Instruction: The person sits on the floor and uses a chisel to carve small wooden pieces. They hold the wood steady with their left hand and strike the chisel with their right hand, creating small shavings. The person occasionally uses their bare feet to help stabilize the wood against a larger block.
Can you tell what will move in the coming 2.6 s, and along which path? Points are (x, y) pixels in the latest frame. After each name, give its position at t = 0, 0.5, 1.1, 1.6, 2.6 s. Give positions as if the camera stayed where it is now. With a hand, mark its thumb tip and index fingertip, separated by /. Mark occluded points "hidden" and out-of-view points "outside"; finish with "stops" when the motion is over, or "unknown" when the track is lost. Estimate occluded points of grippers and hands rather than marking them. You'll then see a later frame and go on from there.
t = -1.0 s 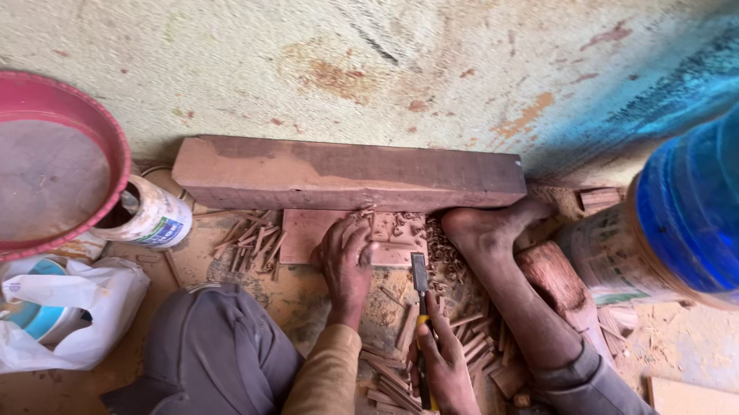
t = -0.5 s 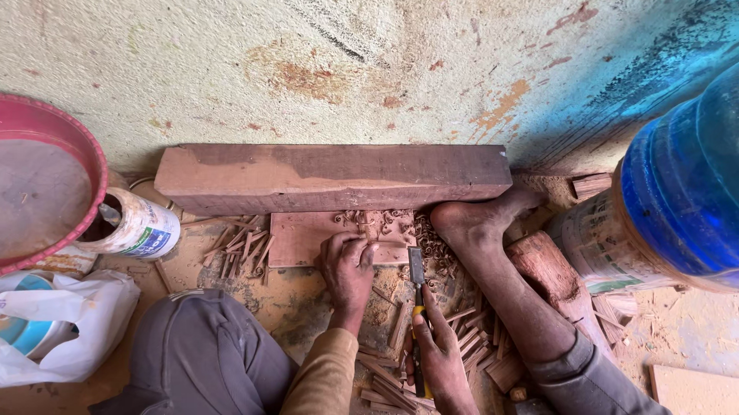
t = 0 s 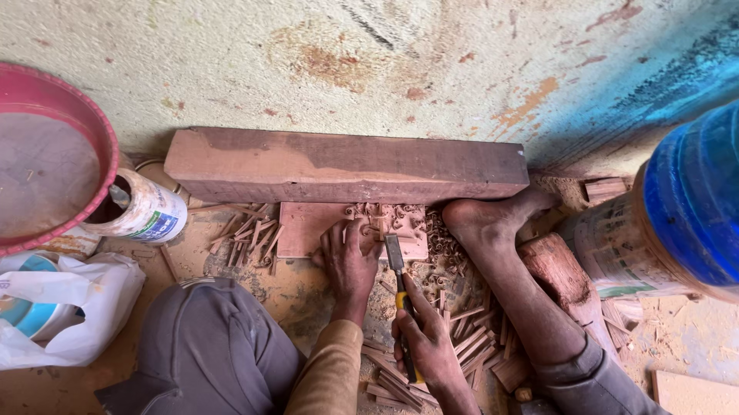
chisel with yellow and black handle: (403, 305) (393, 303) (383, 264) (422, 266) (399, 308)
small wooden stick: (380, 231) (384, 226) (381, 215) (378, 223) (381, 228)
left hand: (381, 248)/(361, 220) (387, 247)/(352, 207) (378, 239)/(352, 209) (375, 244)/(364, 219) (383, 247)/(358, 218)
right hand: (400, 313)/(409, 276) (391, 307)/(400, 275) (388, 269)/(391, 242) (418, 265)/(424, 243) (397, 309)/(405, 283)

